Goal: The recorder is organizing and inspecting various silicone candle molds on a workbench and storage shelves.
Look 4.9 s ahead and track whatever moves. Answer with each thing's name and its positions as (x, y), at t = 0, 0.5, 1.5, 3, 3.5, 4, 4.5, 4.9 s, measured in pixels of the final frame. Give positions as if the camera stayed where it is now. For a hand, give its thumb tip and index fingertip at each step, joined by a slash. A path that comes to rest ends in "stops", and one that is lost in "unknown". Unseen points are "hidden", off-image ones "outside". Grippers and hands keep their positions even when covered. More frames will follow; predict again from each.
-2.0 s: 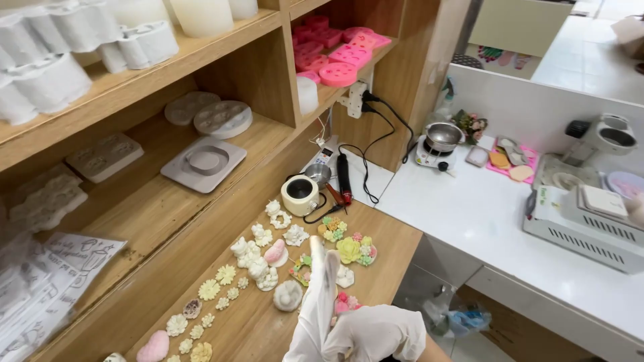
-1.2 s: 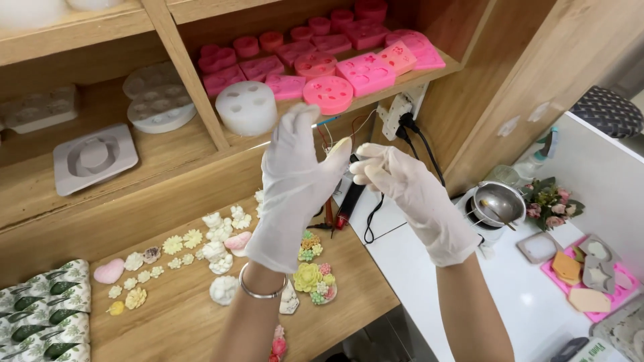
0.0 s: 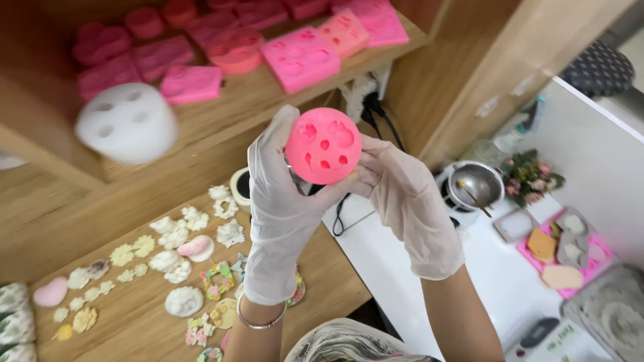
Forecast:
round coral-pink silicone mold: (323, 146) (468, 250) (490, 246) (485, 256) stops
square pink flower mold: (301, 58) hidden hidden (298, 50) (297, 51) (401, 128) (561, 257) (559, 300)
left hand: (350, 175)/(290, 116) (470, 272)/(480, 221) (462, 269)/(478, 243) (311, 83)/(267, 0) (311, 89)/(267, 9) (414, 167)/(390, 64) (563, 283)/(609, 222) (545, 317)/(567, 272)
right hand: (373, 158)/(346, 141) (501, 264)/(483, 246) (507, 253)/(503, 251) (321, 130)/(305, 118) (327, 121)/(312, 108) (465, 150)/(413, 134) (600, 286)/(581, 256) (588, 327)/(575, 304)

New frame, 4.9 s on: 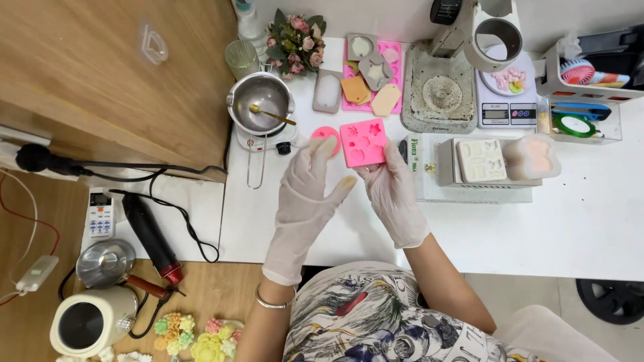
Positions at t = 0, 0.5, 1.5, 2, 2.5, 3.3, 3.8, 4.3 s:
small coral square mold: outside outside outside outside outside outside outside (213, 260)
left hand: (356, 185)/(331, 139) (344, 210)/(341, 191) (329, 229)/(323, 215) (307, 268)/(295, 254) outside outside outside (236, 275)/(157, 253)
right hand: (390, 144)/(372, 133) (386, 133)/(375, 124) (362, 129)/(384, 123) (332, 139)/(359, 115) (156, 250)/(156, 218) outside outside (242, 225)/(211, 225)

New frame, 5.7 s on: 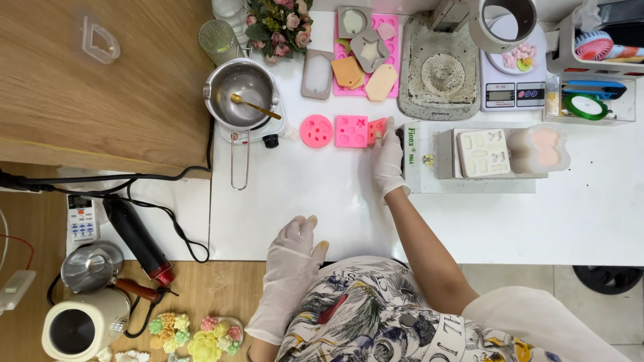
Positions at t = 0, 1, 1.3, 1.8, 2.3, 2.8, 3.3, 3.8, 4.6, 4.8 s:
small coral square mold: (378, 131) (376, 169) stops
round pink flower mold: outside outside outside outside outside outside outside (298, 287) (318, 191) (315, 189)
left hand: (324, 245)/(311, 217) (197, 350)/(173, 323) outside outside outside outside outside (312, 309)/(301, 304) (294, 310)/(292, 296) (294, 313)/(290, 298)
right hand: (382, 134)/(394, 116) (299, 188)/(310, 159) (165, 307)/(158, 279) outside outside outside outside (328, 260)/(292, 269) (331, 173)/(316, 172) (325, 172)/(316, 169)

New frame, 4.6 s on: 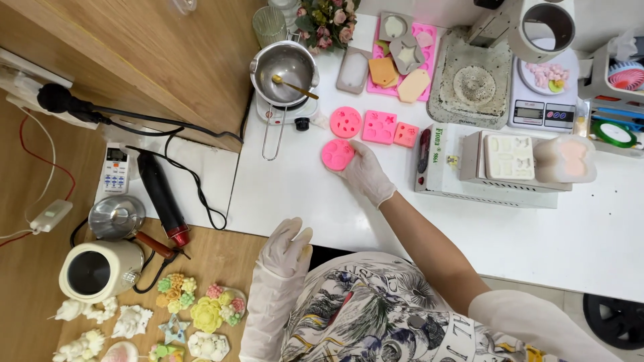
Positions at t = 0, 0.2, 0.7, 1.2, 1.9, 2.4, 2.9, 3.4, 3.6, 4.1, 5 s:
flat rectangular pink mold: outside outside outside outside outside outside outside outside outside (23, 187) (376, 171)
left hand: (305, 250)/(305, 232) (304, 253)/(302, 235) (300, 255)/(298, 240) (285, 268)/(279, 255) (75, 281)/(14, 264) outside outside outside outside (96, 243)/(35, 189) (310, 248)/(308, 226)
right hand: (352, 140)/(337, 139) (345, 141)/(337, 139) (331, 144)/(346, 140) (329, 139)/(359, 137) (312, 154)/(329, 130) (165, 184)/(156, 133) outside outside outside (62, 137)/outside (386, 168)/(383, 154)

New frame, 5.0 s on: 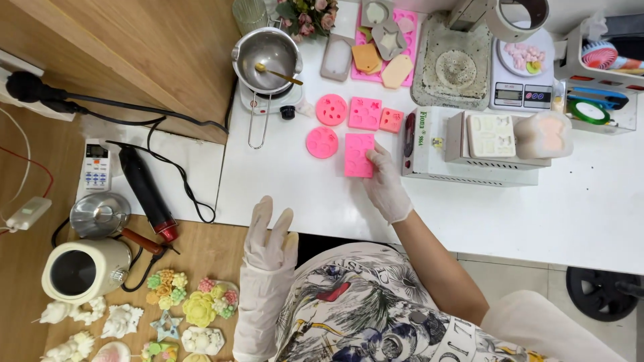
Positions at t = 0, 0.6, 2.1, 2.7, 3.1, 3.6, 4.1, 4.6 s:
flat rectangular pink mold: (359, 155) (350, 145) stops
left hand: (292, 238)/(288, 216) (301, 232)/(299, 211) outside unknown
right hand: (370, 151)/(365, 136) (359, 142)/(361, 130) (218, 186)/(206, 172) outside outside outside outside outside

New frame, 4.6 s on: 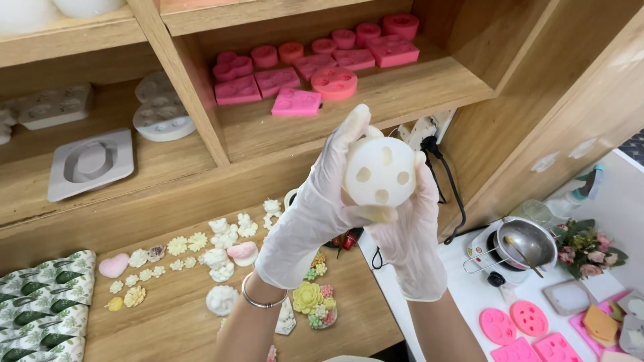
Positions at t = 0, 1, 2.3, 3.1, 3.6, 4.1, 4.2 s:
round white silicone mold: (380, 174) (491, 222) (370, 290) (409, 260) (418, 263) stops
ribbed greenish glass cup: (532, 212) (532, 212) (534, 196) (440, 274) (434, 269) (449, 263) (449, 263)
left hand: (393, 233)/(366, 121) (504, 214)/(490, 198) (361, 277)/(359, 272) (417, 254)/(408, 245) (431, 259)/(422, 249) (438, 260)/(429, 245) (437, 261)/(428, 246)
right hand: (421, 156)/(381, 143) (519, 226)/(553, 204) (542, 193)/(556, 191) (441, 277)/(459, 246) (434, 281)/(451, 245) (438, 266)/(434, 261) (440, 266)/(435, 263)

